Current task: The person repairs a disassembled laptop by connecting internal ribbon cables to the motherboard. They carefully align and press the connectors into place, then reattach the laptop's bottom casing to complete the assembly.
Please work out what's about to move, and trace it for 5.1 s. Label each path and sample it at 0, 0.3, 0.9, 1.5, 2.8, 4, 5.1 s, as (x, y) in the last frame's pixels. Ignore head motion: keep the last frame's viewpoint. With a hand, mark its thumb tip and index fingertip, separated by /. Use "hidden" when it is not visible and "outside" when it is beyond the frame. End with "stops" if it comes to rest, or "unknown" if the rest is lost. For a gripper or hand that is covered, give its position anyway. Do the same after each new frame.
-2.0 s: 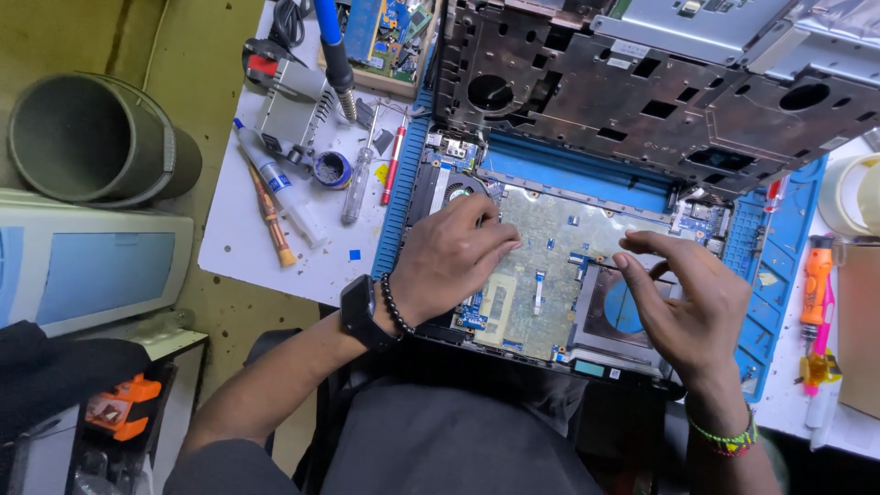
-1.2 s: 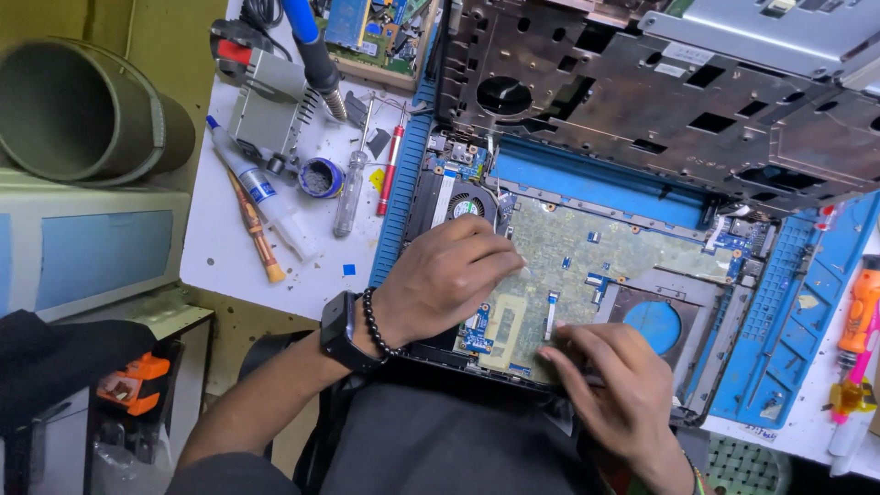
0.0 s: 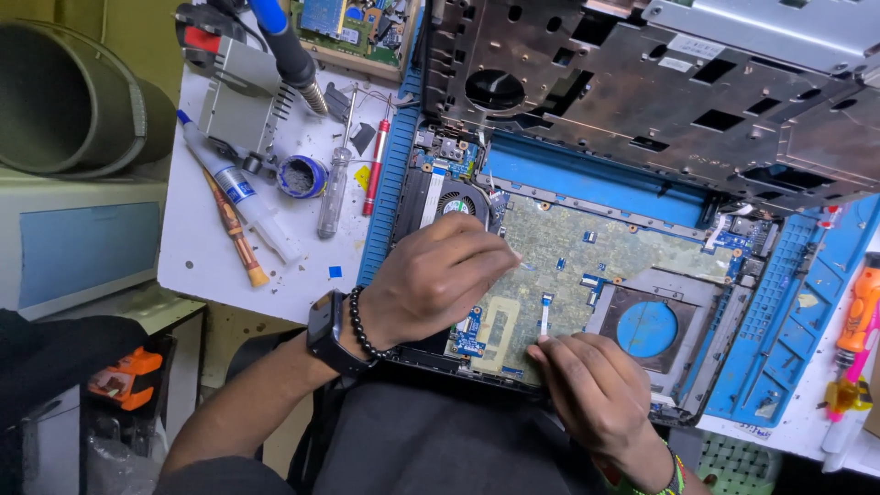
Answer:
left hand: (512, 268)/(516, 257) (502, 252)/(504, 240) (499, 248)/(505, 235) (567, 252)/(566, 253) (575, 232)/(580, 236) (552, 228)/(550, 239) (567, 233)/(558, 249)
right hand: (529, 350)/(543, 345) (528, 350)/(542, 346) (529, 348)/(543, 345) (536, 353)/(550, 348) (544, 355)/(556, 347) (611, 257)/(598, 232) (608, 270)/(602, 239)

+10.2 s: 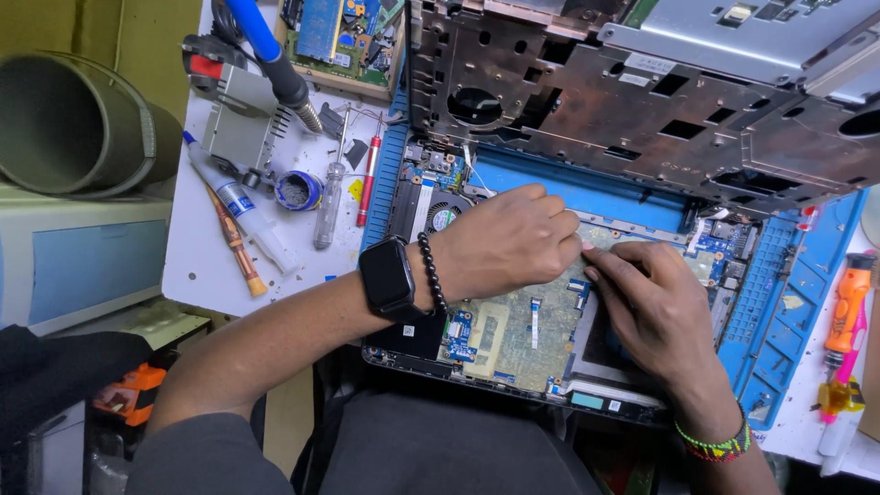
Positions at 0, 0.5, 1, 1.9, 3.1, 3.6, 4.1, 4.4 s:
left hand: (564, 234)/(556, 244) (556, 230)/(543, 257) (554, 233)/(546, 254) (558, 238)/(548, 256) (565, 236)/(555, 263) (568, 241)/(561, 266) (587, 247)/(581, 273) (587, 241)/(584, 269)
right hand: (595, 271)/(590, 252) (589, 269)/(588, 250) (590, 263)/(588, 253) (588, 260)/(589, 253) (596, 257)/(591, 255) (600, 258)/(591, 256) (616, 264)/(612, 272) (613, 262)/(615, 275)

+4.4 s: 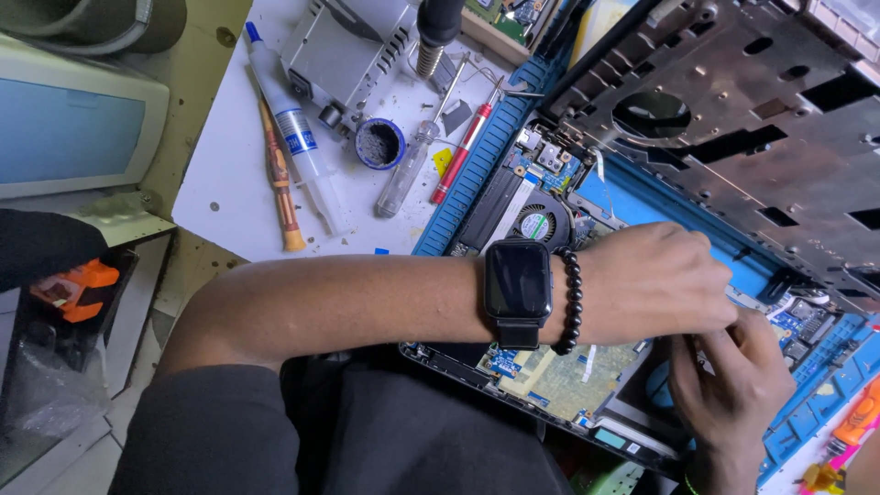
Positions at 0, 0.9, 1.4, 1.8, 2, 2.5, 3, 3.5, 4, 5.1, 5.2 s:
long white ribbon cable: hidden hidden hidden hidden hidden hidden (614, 209) (646, 263) stops
left hand: (679, 290)/(673, 321) (665, 285)/(654, 316) (663, 288)/(654, 314) (659, 282)/(648, 312) (659, 284)/(649, 310) (637, 273)/(637, 305) (631, 270)/(624, 305) (602, 290)/(616, 292) (590, 366)/(581, 351) (481, 369)/(485, 357) (479, 369)/(480, 357)
right hand: (697, 318)/(694, 331) (688, 318)/(687, 311) (673, 329)/(681, 311) (696, 331)/(671, 307) (685, 328)/(669, 308) (767, 373)/(769, 347) (868, 413)/outside (805, 411)/(821, 402) (775, 439)/(786, 432) (726, 404)/(730, 394) (720, 401)/(723, 392)

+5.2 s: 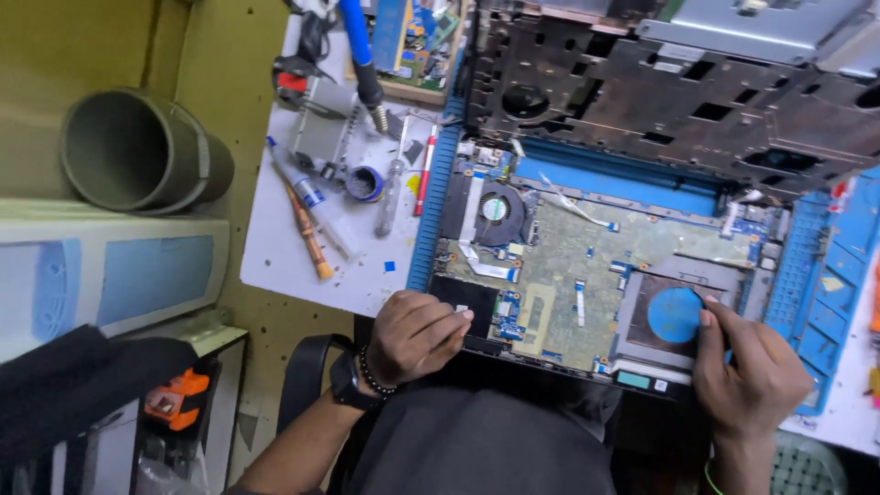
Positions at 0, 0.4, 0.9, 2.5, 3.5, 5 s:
laptop palmrest cover: (674, 80) (674, 80) (674, 80) (709, 30) (749, 53) (608, 259)
left hand: (468, 321)/(466, 311) (458, 353)/(464, 324) (470, 337)/(476, 320) unknown
right hand: (706, 312)/(708, 305) (709, 306)/(711, 299) (712, 317)/(715, 302) outside outside (710, 418)/(698, 386)

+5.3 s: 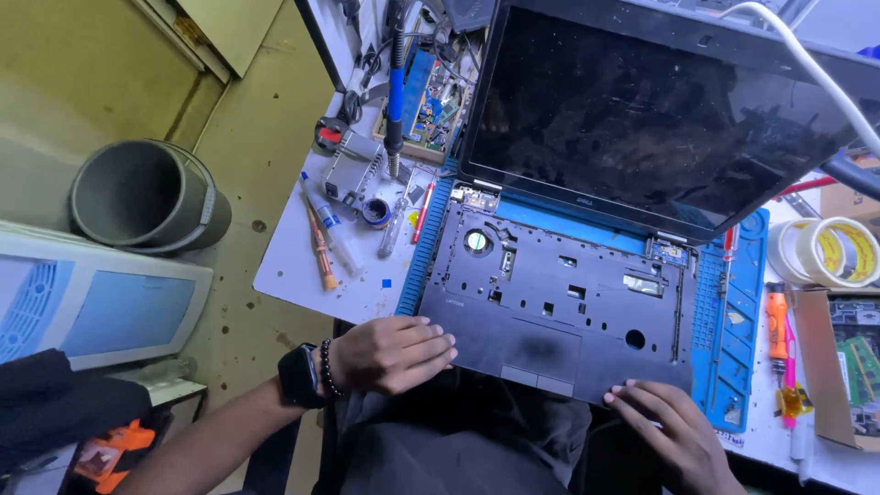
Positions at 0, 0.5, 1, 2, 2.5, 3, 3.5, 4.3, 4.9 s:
left hand: (444, 361)/(455, 355) (453, 365)/(457, 351) (453, 363)/(459, 323) (469, 351)/(463, 276) (482, 261)/(481, 223) (503, 278)/(490, 207) (498, 277)/(483, 206) (490, 253)/(494, 224) (508, 279)/(499, 217)
right hand: (627, 429)/(609, 390) (620, 422)/(604, 393) (613, 413)/(659, 347) (622, 392)/(678, 340) (630, 381)/(679, 337) (626, 362)/(674, 312) (611, 361)/(662, 312) (691, 274)/(660, 249) (687, 268)/(660, 254)

